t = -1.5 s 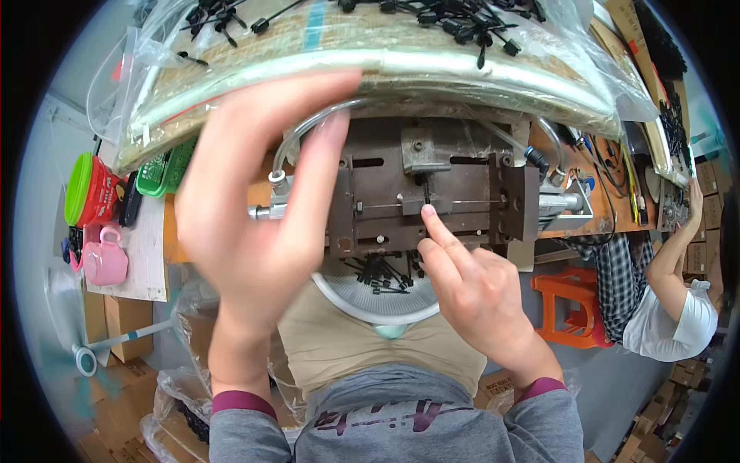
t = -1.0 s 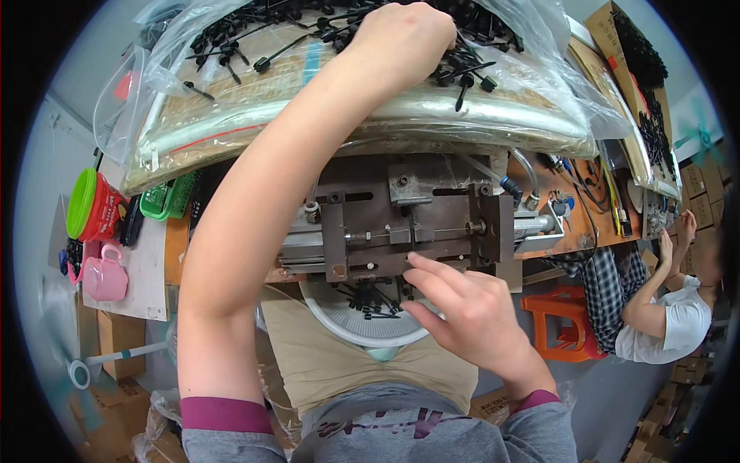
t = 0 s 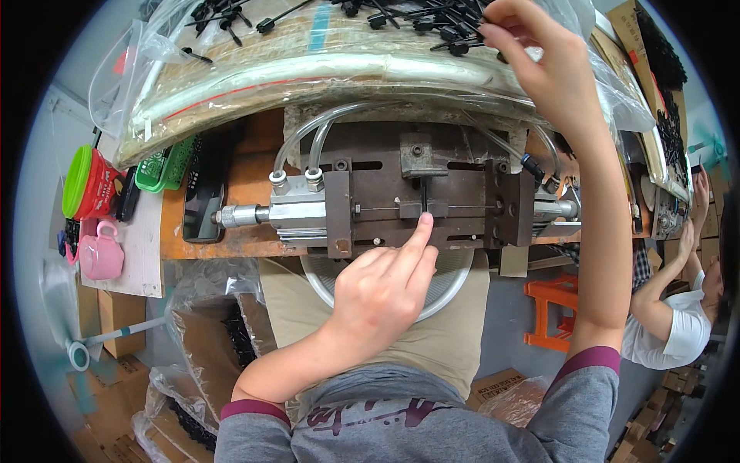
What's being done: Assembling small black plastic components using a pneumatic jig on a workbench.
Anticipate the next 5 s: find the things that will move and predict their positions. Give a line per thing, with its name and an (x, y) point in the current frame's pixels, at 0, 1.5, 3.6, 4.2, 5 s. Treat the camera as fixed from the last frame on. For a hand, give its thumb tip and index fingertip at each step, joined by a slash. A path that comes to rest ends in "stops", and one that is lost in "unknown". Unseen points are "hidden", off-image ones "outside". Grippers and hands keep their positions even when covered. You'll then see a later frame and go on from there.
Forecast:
black plastic stem: (486, 21) (426, 231) hidden hidden hidden
bunch of black plastic stems: hidden hidden (527, 212) (518, 236) (522, 244)
left hand: (426, 272)/(425, 254) (399, 177)/(407, 129) (432, 292)/(418, 263) (432, 280)/(426, 250) (420, 274)/(418, 257)
right hand: (491, 36)/(490, 18) (462, 162)/(478, 136) (556, 184)/(543, 174) (538, 214)/(533, 204) (542, 229)/(538, 214)

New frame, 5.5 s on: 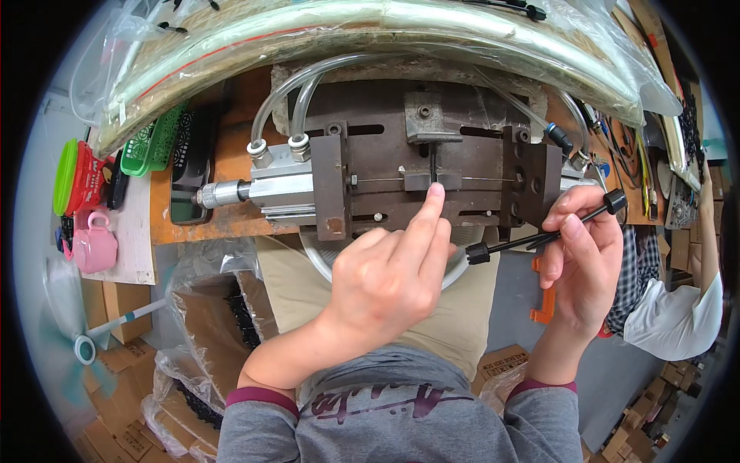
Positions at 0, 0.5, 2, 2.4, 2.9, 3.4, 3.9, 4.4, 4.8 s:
bunch of black plastic stems: (541, 236) (538, 247) (431, 170) (436, 194) hidden hidden hidden hidden hidden
black plastic stem: (434, 174) (434, 199) hidden hidden hidden hidden hidden hidden hidden
black plastic stem: hidden hidden outside outside (437, 175) (433, 171) (449, 198) hidden hidden
bunch of black plastic stems: hidden hidden hidden hidden outside (565, 44) (483, 243) (535, 237) (523, 222)
black plastic stem: hidden hidden hidden hidden hidden hidden hidden (434, 170) (433, 205)
left hand: (433, 249)/(432, 229) (470, 325)/(485, 277) outside outside (445, 268)/(444, 242) (435, 250)/(431, 229) (436, 293)/(456, 258) (428, 254)/(433, 227) (447, 325)/(468, 297)
right hand: (566, 218)/(561, 201) (556, 222)/(544, 210) (435, 252)/(439, 234) (534, 39)/(530, 13) outside (569, 14)/(540, 30) (478, 224)/(465, 225) (536, 216)/(528, 218) (536, 193)/(521, 196)

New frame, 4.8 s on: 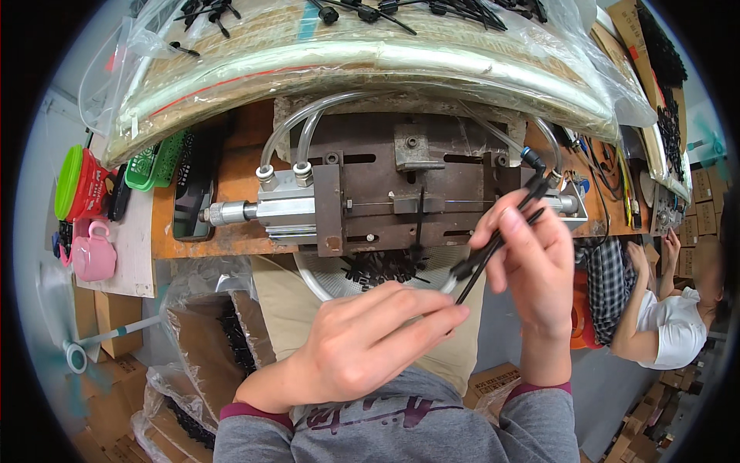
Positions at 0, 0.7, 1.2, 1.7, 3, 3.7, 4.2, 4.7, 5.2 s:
bunch of black plastic stems: (499, 237) (513, 239) (546, 209) (497, 246) hidden hidden hidden hidden hidden
black plastic stem: hidden hidden hidden hidden (414, 140) (422, 193) hidden hidden hidden
bunch of black plastic stems: hidden hidden hidden hidden hidden outside (543, 58) (520, 204) (511, 228)
black plastic stem: hidden hidden hidden hidden hidden hidden hidden (418, 215) (420, 197)
left hand: (434, 333)/(452, 306) (432, 281)/(439, 250) (420, 278)/(419, 259) (428, 270)/(427, 236) (407, 257)/(418, 209) (421, 270)/(422, 249) (452, 280)/(448, 223) (429, 291)/(430, 260) (427, 270)/(422, 250)
right hand: (510, 211)/(497, 215) (523, 216)/(506, 229) (566, 209)/(514, 177) (480, 282)/(503, 237) outside (447, 1)/outside (553, 57)/(532, 10) (523, 203)/(526, 174) (515, 233)/(514, 203)

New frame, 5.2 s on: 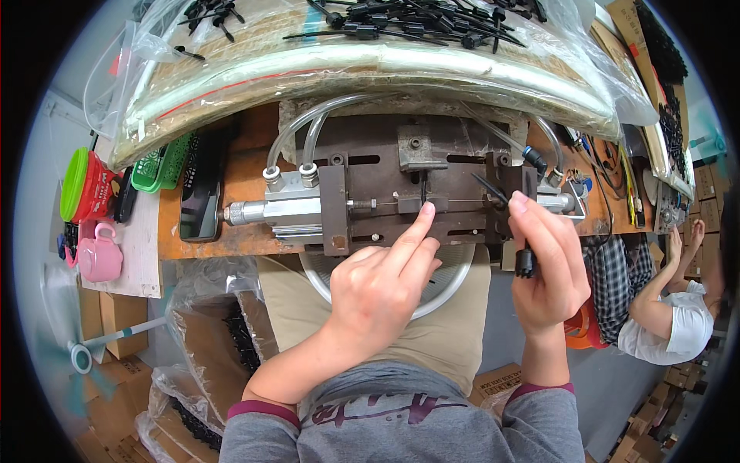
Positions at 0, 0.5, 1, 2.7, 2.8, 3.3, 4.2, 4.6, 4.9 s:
bunch of black plastic stems: (513, 226) (504, 216) (500, 202) hidden hidden hidden hidden hidden hidden
black plastic stem: hidden (429, 220) (424, 205) hidden hidden hidden hidden hidden hidden
bunch of black plastic stems: hidden hidden hidden (421, 17) (419, 17) outside (546, 98) (535, 196) (515, 216)
black plastic stem: hidden hidden hidden hidden hidden hidden (419, 212) (425, 198) (425, 220)
left hand: (432, 269)/(427, 249) (428, 290)/(431, 266) (446, 273)/(444, 244) (428, 302)/(434, 281) (429, 308)/(436, 287) (436, 296)/(438, 243) (424, 288)/(426, 259) (426, 268)/(424, 247) (435, 312)/(454, 284)
right hand: (518, 232)/(516, 201) (499, 231)/(507, 215) (502, 244)/(508, 212) outside outside outside (552, 86)/(524, 75) (553, 183)/(538, 174) (505, 223)/(490, 219)

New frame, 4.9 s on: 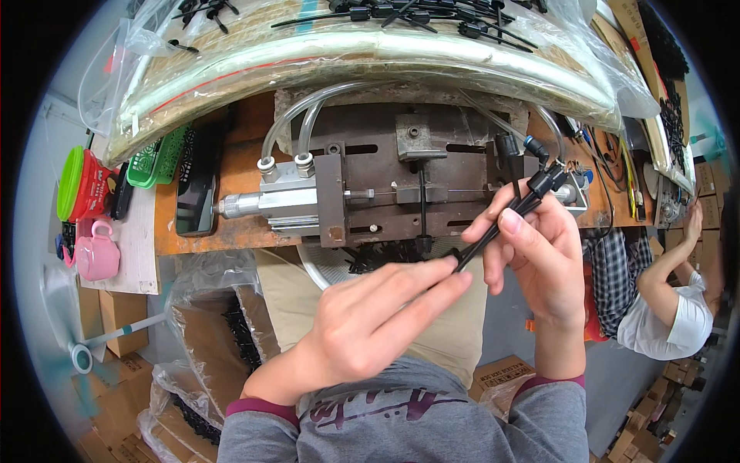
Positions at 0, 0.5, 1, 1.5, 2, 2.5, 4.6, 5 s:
bunch of black plastic stems: (517, 206) (534, 219) (487, 268) (522, 242) (514, 242) (494, 238) (465, 238) (423, 182)
black plastic stem: hidden hidden (458, 269) (421, 228) (421, 203) hidden hidden hidden
left hand: (434, 305)/(454, 277) (419, 268)/(423, 244) (444, 302)/(454, 245) (423, 280)/(423, 256) (436, 282)/(450, 248) (440, 314)/(460, 295) (426, 248)/(424, 209) (357, 32)/(330, 23)
right hand: (506, 213)/(490, 210) (536, 213)/(524, 208) (472, 300)/(453, 279) (515, 244)/(506, 237) (492, 254)/(495, 240) (477, 244)/(473, 240) (455, 266)/(470, 243) (426, 260)/(433, 246)

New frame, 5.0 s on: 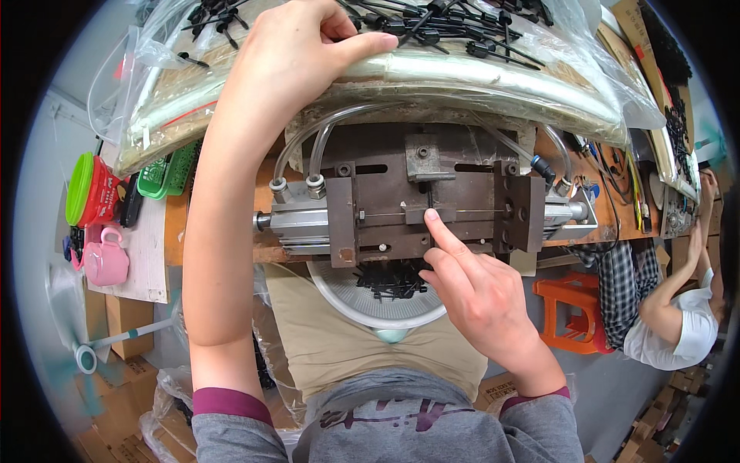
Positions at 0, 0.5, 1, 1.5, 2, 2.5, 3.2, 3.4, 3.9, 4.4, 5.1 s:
bunch of black plastic stems: (434, 23) (433, 22) (402, 22) outside (507, 224) (530, 263) (540, 261) (548, 275) (484, 289) (542, 276) (548, 254)
black plastic stem: hidden hidden hidden hidden (423, 248) (432, 207) hidden hidden hidden hidden hidden
black plastic stem: hidden hidden hidden hidden hidden hidden hidden hidden (469, 315) (430, 206) hidden
left hand: (364, 51)/(338, 42) (426, 283)/(431, 255) (429, 277)/(428, 259) (439, 295)/(440, 268) (425, 315)/(430, 278) (429, 280)/(432, 255) (428, 283)/(430, 263) (429, 279)/(431, 256) (459, 341)/(464, 306) (425, 282)/(431, 257) (413, 300)/(417, 279)
right hand: (433, 278)/(439, 265) (449, 21)/(441, 2) (427, 29)/(423, 18) outside (483, 235)/(484, 203) (507, 254)/(508, 255) (516, 272)/(517, 250) (521, 277)/(517, 266) (472, 305)/(466, 270) (522, 282)/(538, 267) (544, 255)/(530, 230)

